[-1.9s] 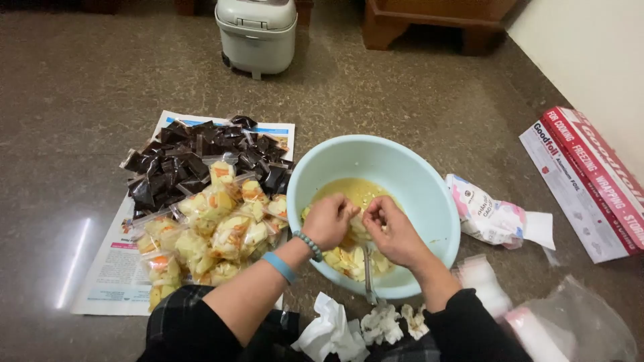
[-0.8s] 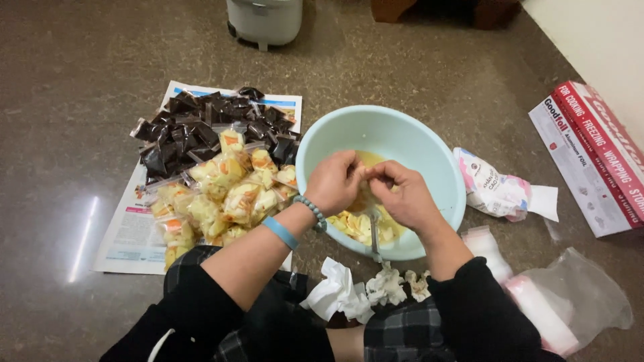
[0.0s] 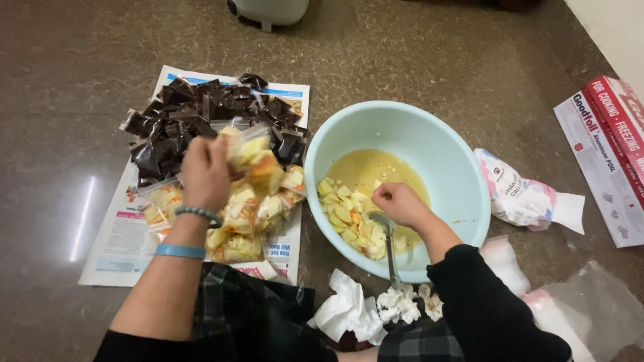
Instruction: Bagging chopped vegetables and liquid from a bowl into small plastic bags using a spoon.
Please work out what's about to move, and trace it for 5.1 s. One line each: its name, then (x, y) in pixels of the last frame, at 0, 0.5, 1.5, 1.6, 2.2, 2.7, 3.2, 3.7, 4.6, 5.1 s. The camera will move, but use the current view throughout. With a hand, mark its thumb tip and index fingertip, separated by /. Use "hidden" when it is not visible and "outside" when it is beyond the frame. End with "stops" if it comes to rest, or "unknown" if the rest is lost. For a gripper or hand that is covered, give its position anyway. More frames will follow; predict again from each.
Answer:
small zip bag filled with vegetables: (257, 161) (243, 179) stops
left hand: (228, 137)/(225, 154) (213, 182)/(202, 189) (192, 178)/(184, 182) (194, 177)/(188, 182) (199, 178)/(195, 182) (202, 179)/(197, 183) (201, 179)/(196, 182) (202, 179)/(197, 183) (194, 189)/(190, 192) (188, 206)/(186, 211)
right hand: (377, 202)/(376, 203) (341, 189)/(338, 191) (336, 190)/(332, 188) (336, 188)/(332, 187) (329, 189)/(330, 186) (334, 187)/(336, 186) (358, 192)/(358, 197) (348, 206)/(348, 206) (430, 203)/(435, 199) unknown

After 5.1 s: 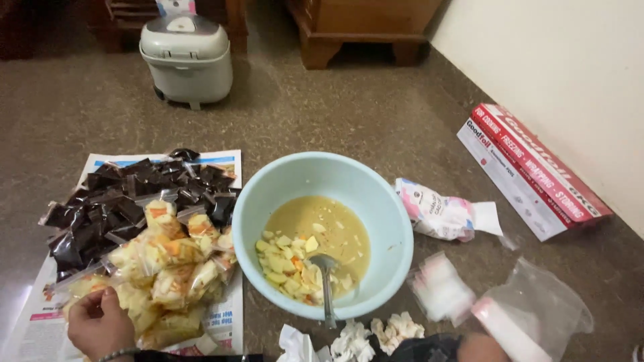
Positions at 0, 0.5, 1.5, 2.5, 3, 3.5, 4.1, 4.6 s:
small clear zip bag: hidden hidden hidden hidden hidden (434, 275) (399, 263) (328, 310)
crumpled white tissue: (300, 346) (300, 346) outside outside outside (318, 351) (301, 354) (301, 354)
left hand: (107, 291)/(105, 297) (131, 303)/(128, 307) outside/(317, 349) outside unknown

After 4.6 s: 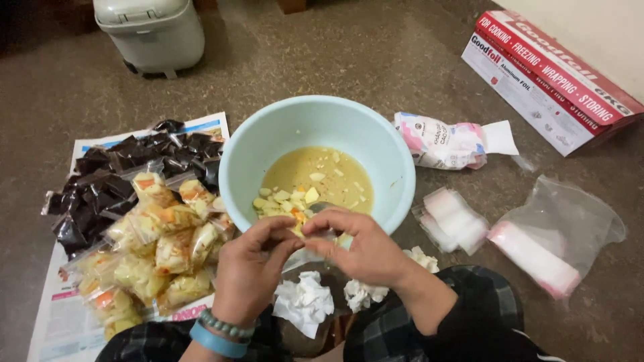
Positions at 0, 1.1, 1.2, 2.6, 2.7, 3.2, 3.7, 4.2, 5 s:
small clear zip bag: (305, 246) (317, 252) (321, 254) (286, 176) (291, 180) (270, 160) (251, 161) (265, 172) (272, 173)
large metal spoon: (320, 208) (320, 208) (320, 208) (320, 208) (320, 208) (320, 208) (322, 225) (363, 165) (370, 173)
left hand: (296, 245)/(292, 221) (314, 247)/(317, 258) (318, 249)/(318, 259) (292, 190)/(288, 189) (295, 192)/(288, 192) (263, 158)/(258, 157) (250, 162)/(243, 162) (270, 179)/(265, 179) (269, 181)/(271, 180)
right hand: (311, 249)/(303, 237) (321, 255)/(311, 249) (322, 258)/(315, 258) (297, 183)/(296, 167) (304, 184)/(306, 170) (289, 214)/(296, 176) (330, 216)/(308, 212) (353, 156)/(359, 163) (387, 148)/(379, 163)

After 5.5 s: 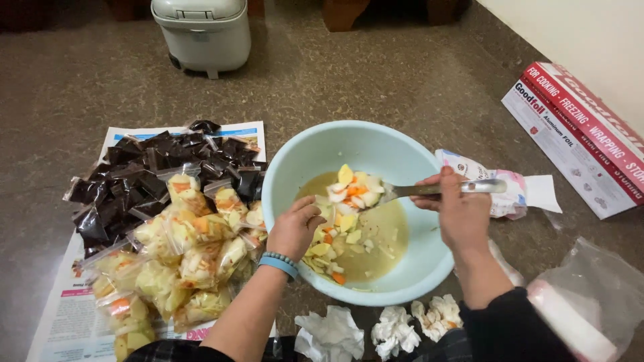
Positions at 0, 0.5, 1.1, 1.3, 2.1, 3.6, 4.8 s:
small clear zip bag: (322, 208) (326, 204) (321, 202) (320, 203) (323, 212) (324, 225) (318, 227)
large metal spoon: (415, 190) (383, 198) (383, 199) (382, 199) (393, 198) (394, 190) (416, 200)
left hand: (322, 219)/(317, 215) (326, 212)/(320, 210) (320, 209)/(318, 208) (319, 209)/(317, 208) (322, 210)/(317, 211) (320, 219)/(320, 220) (311, 232)/(309, 230)
right hand: (453, 165)/(428, 184) (387, 198)/(381, 196) (388, 203)/(382, 200) (387, 204)/(383, 202) (402, 194)/(395, 197) (400, 185)/(390, 194) (412, 189)/(417, 199)

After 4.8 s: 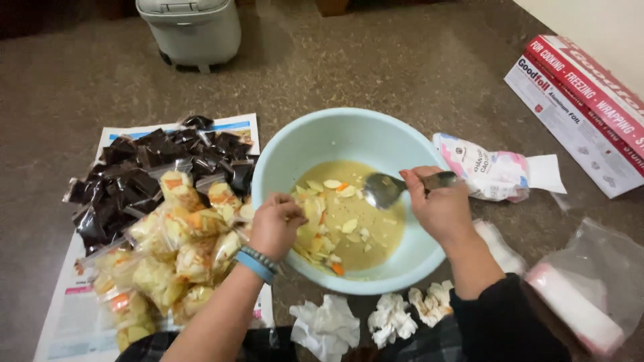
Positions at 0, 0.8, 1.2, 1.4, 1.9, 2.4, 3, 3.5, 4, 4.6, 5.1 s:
small clear zip bag: (310, 216) (297, 215) (313, 214) (312, 217) (312, 211) (311, 216) (318, 211) (322, 208) (329, 217) (324, 231) (328, 231)
large metal spoon: (408, 185) (370, 211) (399, 176) (384, 182) (373, 188) (367, 252) (373, 262) stops
left hand: (303, 222)/(301, 219) (287, 207)/(285, 208) (309, 217)/(306, 218) (307, 217)/(307, 219) (306, 217)/(306, 217) (303, 221)/(307, 217) (316, 218)/(307, 222) (308, 196)/(306, 198) (307, 205)/(308, 210) (284, 211)/(294, 206) (313, 222)/(314, 219)
right hand: (402, 174)/(409, 184) (388, 183)/(386, 196) (428, 151)/(417, 167) (395, 166)/(387, 174) (369, 185)/(366, 186) (374, 316)/(359, 258) (348, 231)/(322, 218) (337, 217)/(335, 217) (352, 218)/(347, 219) (344, 229)/(346, 229) (345, 228)/(347, 228)

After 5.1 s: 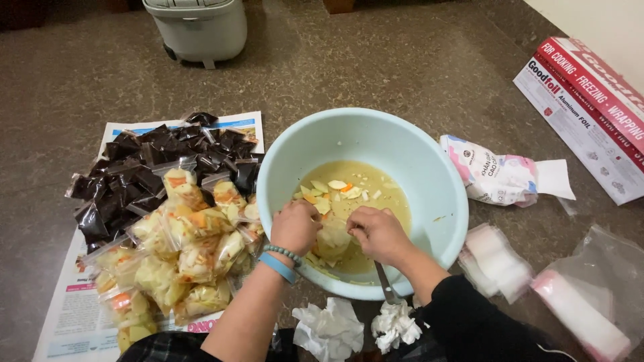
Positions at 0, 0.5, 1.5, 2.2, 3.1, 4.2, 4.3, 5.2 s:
left hand: (318, 225)/(319, 222) (322, 224)/(326, 230) (318, 226)/(323, 223) (320, 232)/(324, 218) (305, 222)/(325, 213) (328, 232)/(327, 230) (326, 231)/(326, 233) (328, 235)/(332, 236)
right hand: (350, 234)/(352, 233) (342, 226)/(335, 226) (361, 237)/(347, 218) (355, 231)/(349, 220) (356, 234)/(352, 219) (352, 236)/(344, 222) (350, 236)/(344, 221) (348, 235)/(341, 217)

